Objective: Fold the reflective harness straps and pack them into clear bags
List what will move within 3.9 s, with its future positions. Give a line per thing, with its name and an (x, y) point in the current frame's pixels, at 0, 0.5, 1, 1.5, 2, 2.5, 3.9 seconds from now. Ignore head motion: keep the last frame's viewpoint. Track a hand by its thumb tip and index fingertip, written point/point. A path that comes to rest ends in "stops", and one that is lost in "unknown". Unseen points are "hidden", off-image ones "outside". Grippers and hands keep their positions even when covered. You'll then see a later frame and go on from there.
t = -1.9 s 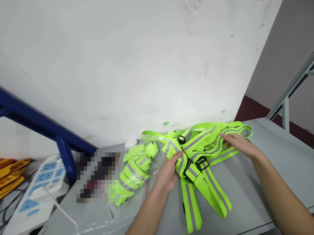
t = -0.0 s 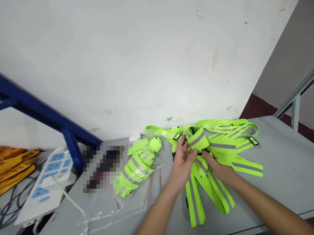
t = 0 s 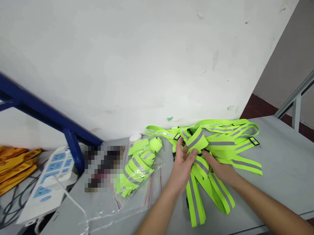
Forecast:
left hand: (194, 148)/(185, 137) (200, 149)/(193, 137) (195, 148)/(203, 146) (200, 150)/(198, 143) (200, 149)/(195, 142) (190, 146)/(188, 141) (194, 151)/(196, 143)
right hand: (202, 153)/(200, 141) (198, 159)/(192, 145) (199, 151)/(195, 142) (200, 153)/(196, 146) (203, 149)/(201, 142) (216, 138)/(209, 131) (195, 163)/(190, 144)

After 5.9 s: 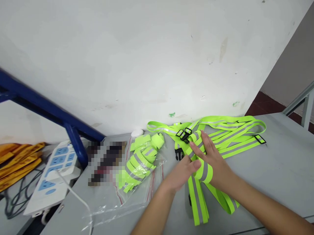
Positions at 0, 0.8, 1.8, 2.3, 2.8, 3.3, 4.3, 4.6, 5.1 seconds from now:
neon green reflective harness: (200, 155) (205, 151) (202, 151) (203, 148) (207, 146) (208, 142) (195, 144) (192, 142) (207, 149)
left hand: (200, 158)/(204, 148) (204, 161)/(197, 171) (194, 150)/(197, 151) (192, 143)/(196, 150) (199, 147)/(198, 148) (196, 143)/(201, 145) (197, 145)/(199, 148) (201, 146)/(199, 142) (199, 149)/(199, 159)
right hand: (196, 167)/(189, 144) (209, 161)/(201, 135) (209, 158)/(206, 130) (206, 158)/(208, 127) (211, 155)/(208, 133) (207, 154)/(210, 128) (199, 157)/(196, 137) (202, 161)/(196, 140) (204, 147)/(200, 143)

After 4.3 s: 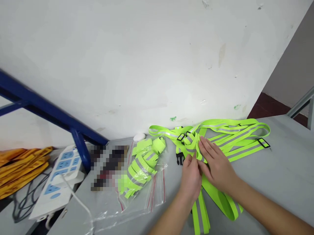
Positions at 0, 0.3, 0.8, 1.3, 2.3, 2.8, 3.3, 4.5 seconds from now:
neon green reflective harness: (196, 149) (193, 147) (208, 153) (212, 149) (215, 145) (207, 150) (199, 150) (191, 149)
left hand: (198, 149)/(200, 152) (202, 151)/(201, 146) (200, 153)/(201, 164) (210, 163)/(210, 158) (212, 160)/(206, 148) (207, 154)/(206, 160) (198, 147)/(197, 144) (189, 146)/(195, 145)
right hand: (200, 162)/(196, 141) (203, 166)/(197, 144) (205, 152)/(201, 147) (211, 143)/(209, 141) (209, 147)/(210, 141) (212, 148)/(210, 144) (206, 153)/(204, 140) (202, 163)/(196, 148)

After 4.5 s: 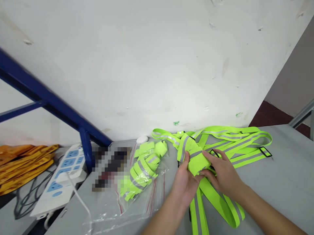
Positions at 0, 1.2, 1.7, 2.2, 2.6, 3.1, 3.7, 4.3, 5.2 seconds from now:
neon green reflective harness: (193, 154) (195, 154) (201, 157) (201, 152) (204, 152) (203, 162) (214, 159) (210, 161) (207, 152)
left hand: (191, 150)/(198, 150) (192, 151)/(192, 150) (202, 161)/(200, 157) (193, 154)/(176, 142) (185, 150)/(187, 148) (187, 142)/(189, 142) (208, 157)/(210, 137) (210, 177)/(214, 152) (185, 150)/(185, 150)
right hand: (204, 168)/(198, 153) (208, 172)/(201, 156) (200, 168)/(201, 155) (204, 165)/(205, 154) (209, 160)/(209, 155) (209, 169)/(208, 162) (212, 165)/(208, 155) (212, 161)/(211, 150) (208, 163)/(209, 151)

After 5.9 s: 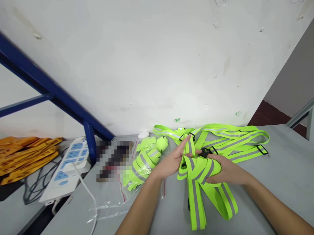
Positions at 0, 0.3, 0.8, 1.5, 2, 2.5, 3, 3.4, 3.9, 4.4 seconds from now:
neon green reflective harness: (200, 167) (201, 162) (210, 161) (208, 155) (209, 152) (210, 152) (209, 156) (209, 160) (208, 156) (205, 156)
left hand: (194, 152)/(192, 136) (189, 148)/(192, 135) (200, 164)/(211, 155) (197, 156)/(195, 142) (192, 149)/(193, 141) (194, 144)/(201, 147) (193, 147)/(192, 156) (198, 155)/(194, 160) (199, 153)/(194, 149) (200, 148)/(201, 141)
right hand: (207, 181)/(202, 163) (206, 173)/(200, 159) (212, 153)/(209, 154) (209, 163)/(207, 147) (211, 160)/(208, 149) (213, 160)/(209, 148) (213, 165)/(209, 153) (215, 169)/(209, 154) (211, 165)/(206, 154) (205, 162)/(202, 150)

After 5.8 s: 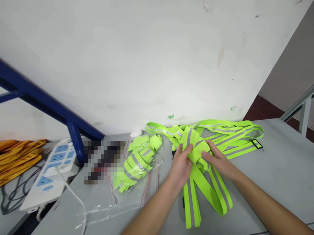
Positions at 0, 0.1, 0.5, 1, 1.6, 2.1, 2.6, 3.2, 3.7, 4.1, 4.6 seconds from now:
neon green reflective harness: (196, 148) (193, 147) (196, 146) (195, 145) (203, 146) (206, 147) (205, 148) (201, 158) (196, 162) (198, 156) (227, 129)
bagged folded green harness: (138, 163) (138, 163) (138, 163) (138, 163) (138, 163) (143, 155) (156, 141) (145, 149) stops
empty clear zip bag: hidden hidden hidden hidden hidden (137, 196) (137, 196) (137, 196) (137, 194) (146, 151) (186, 129)
left hand: (193, 144)/(190, 140) (189, 142)/(189, 140) (193, 145)/(190, 140) (192, 146)/(182, 138) (202, 154)/(195, 141) (150, 176)/(149, 146) (153, 154)/(155, 130) (152, 172)/(149, 172) (142, 173)/(145, 177) (158, 144)/(160, 150) (202, 138)/(202, 136)
right hand: (202, 152)/(197, 141) (199, 164)/(195, 143) (199, 164)/(200, 150) (199, 161)/(201, 146) (198, 160)/(200, 149) (203, 154)/(204, 150) (202, 155)/(208, 146) (197, 165)/(203, 158) (194, 173)/(200, 160) (195, 165)/(199, 156) (226, 135)/(224, 128)

